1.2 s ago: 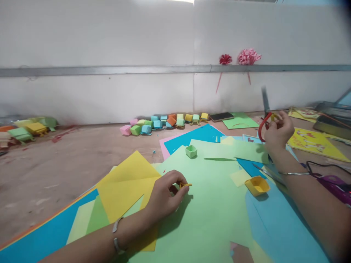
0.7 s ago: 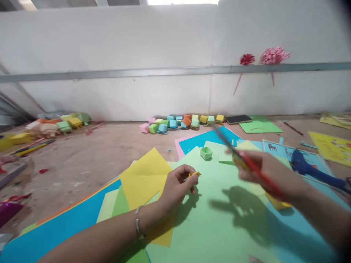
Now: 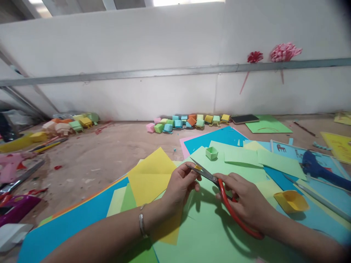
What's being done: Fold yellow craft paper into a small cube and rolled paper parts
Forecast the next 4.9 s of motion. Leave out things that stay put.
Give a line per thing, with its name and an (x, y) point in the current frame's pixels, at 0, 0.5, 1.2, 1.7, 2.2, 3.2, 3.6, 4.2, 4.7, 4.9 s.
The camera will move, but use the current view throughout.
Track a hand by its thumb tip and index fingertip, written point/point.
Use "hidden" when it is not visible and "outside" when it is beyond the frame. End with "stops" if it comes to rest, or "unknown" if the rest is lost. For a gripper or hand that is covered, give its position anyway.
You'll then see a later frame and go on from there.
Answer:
red and yellow handled scissors: (220, 186) (220, 187) (221, 187) (222, 186) (223, 186) (292, 153) (293, 153) (295, 156) stops
small folded yellow paper strip: (197, 168) (198, 169) (198, 169) (199, 169) (199, 170) (202, 176) (205, 179) (211, 191) (213, 189) (216, 187)
left hand: (203, 170)/(198, 171) (203, 172)/(198, 172) (204, 172)/(199, 172) (204, 173)/(199, 172) (205, 174)/(200, 173) (209, 178)/(202, 179) (211, 180)/(204, 182) (212, 192)/(210, 193) (217, 199)/(210, 186) (217, 190)/(212, 189)
right hand: (219, 192)/(211, 179) (220, 194)/(213, 184) (222, 192)/(216, 182) (227, 187)/(220, 178) (228, 185)/(221, 176) (293, 149)/(289, 142) unknown

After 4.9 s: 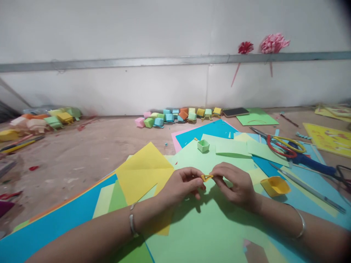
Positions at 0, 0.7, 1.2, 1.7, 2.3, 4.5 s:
small folded yellow paper strip: (206, 178) (204, 179) (205, 178) (206, 182) (203, 174) (199, 175)
left hand: (207, 181)/(203, 180) (205, 178)/(199, 179) (196, 184)/(197, 190) (202, 185)/(203, 187) (196, 177)/(198, 181) (194, 182)/(202, 192)
right hand: (215, 175)/(210, 179) (212, 184)/(205, 184) (211, 177)/(206, 177) (211, 174)/(209, 175) (213, 177)/(202, 169) unknown

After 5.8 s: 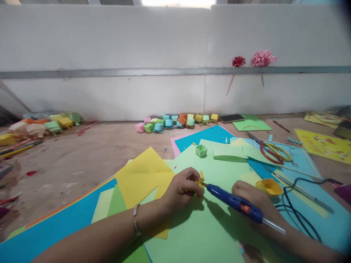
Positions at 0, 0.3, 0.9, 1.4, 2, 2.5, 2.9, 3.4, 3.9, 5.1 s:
small folded yellow paper strip: (201, 180) (200, 183) (202, 179) (206, 182) (206, 185) (205, 183) (198, 173) (198, 172) (198, 174) (205, 183)
blue hot glue gun: (236, 202) (237, 202) (247, 172) (223, 167) (223, 169) (225, 169) (228, 175) (226, 185) (225, 187) (227, 180)
yellow paper cube box: (269, 187) (269, 187) (269, 187) (269, 187) (269, 187) (269, 187) (274, 178) (258, 142) (252, 140) (252, 140)
left hand: (196, 188)/(203, 200) (196, 190)/(204, 200) (198, 182)/(203, 166) (202, 188)/(199, 175) (204, 187)/(203, 191) (201, 187)/(202, 187) (200, 181)/(195, 181) (198, 180)/(197, 177) (199, 181)/(197, 178) (203, 188)/(197, 181)
right hand: (229, 197)/(241, 209) (234, 198)/(241, 208) (226, 188)/(230, 182) (207, 184)/(211, 176) (209, 186)/(211, 180) (208, 187)/(214, 179) (222, 175)/(221, 173) (228, 168)/(227, 174) (227, 168)/(230, 175) (212, 196)/(214, 176)

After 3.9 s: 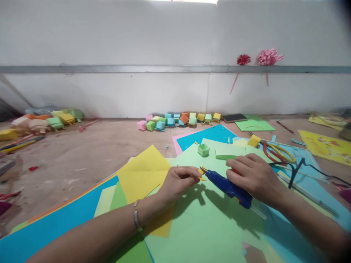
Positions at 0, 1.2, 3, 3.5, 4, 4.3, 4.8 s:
small folded yellow paper strip: (201, 174) (209, 183) (202, 188) (197, 184) (196, 186) (203, 189) (211, 196)
blue hot glue gun: (229, 188) (232, 180) (261, 151) (311, 141) (310, 156) (324, 167) (324, 167)
left hand: (202, 180)/(200, 177) (206, 188)/(200, 181) (204, 189)/(203, 179) (204, 180)/(198, 169) (201, 184)/(199, 169) (205, 189)/(203, 173) (215, 202)/(210, 179)
right hand: (231, 168)/(233, 176) (216, 197)/(218, 176) (249, 167)/(252, 152) (305, 141)/(309, 136) (300, 148)/(301, 143) (229, 186)/(221, 175) (213, 204)/(215, 200)

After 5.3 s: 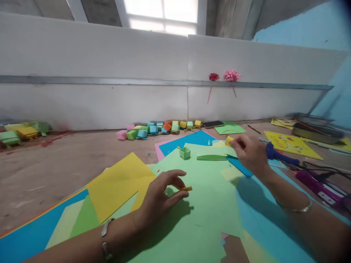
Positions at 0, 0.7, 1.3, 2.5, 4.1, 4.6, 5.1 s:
small folded yellow paper strip: (186, 188) (186, 189) (186, 189) (186, 197) (182, 187) stops
wide pale yellow paper strip: (231, 173) (231, 173) (229, 157) (197, 202) (212, 189) (228, 145) (217, 149)
left hand: (186, 190)/(184, 176) (185, 189)/(184, 177) (185, 190)/(184, 177) (188, 194)/(186, 199) (186, 190)/(183, 179) stops
right hand: (230, 142)/(236, 151) (234, 144)/(237, 147) (228, 159)/(229, 157) (192, 199)/(192, 204) (208, 170)/(209, 174) (239, 139)/(233, 137) (225, 147)/(220, 146)

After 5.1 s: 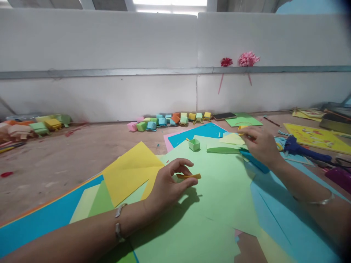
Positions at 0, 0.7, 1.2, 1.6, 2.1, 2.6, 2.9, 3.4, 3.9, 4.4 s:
small folded yellow paper strip: (191, 176) (199, 182) (202, 182) (201, 182) (200, 182) (202, 185) (201, 188) (202, 182) (201, 185) (204, 185)
left hand: (194, 178)/(192, 168) (202, 186)/(199, 185) (199, 186)/(199, 190) (199, 186)/(199, 189) (199, 182)/(198, 187) (202, 186)/(201, 191) (203, 193)/(203, 190) (206, 186)/(198, 188) (205, 184)/(199, 185) (208, 189)/(198, 187)
right hand: (240, 139)/(233, 137) (205, 181)/(206, 188) (207, 178)/(209, 186) (205, 179)/(205, 189) (205, 182)/(202, 188) (206, 185)/(206, 190) (208, 187)/(216, 196) (203, 181)/(208, 189) (201, 183)/(209, 198) (206, 186)/(205, 186)

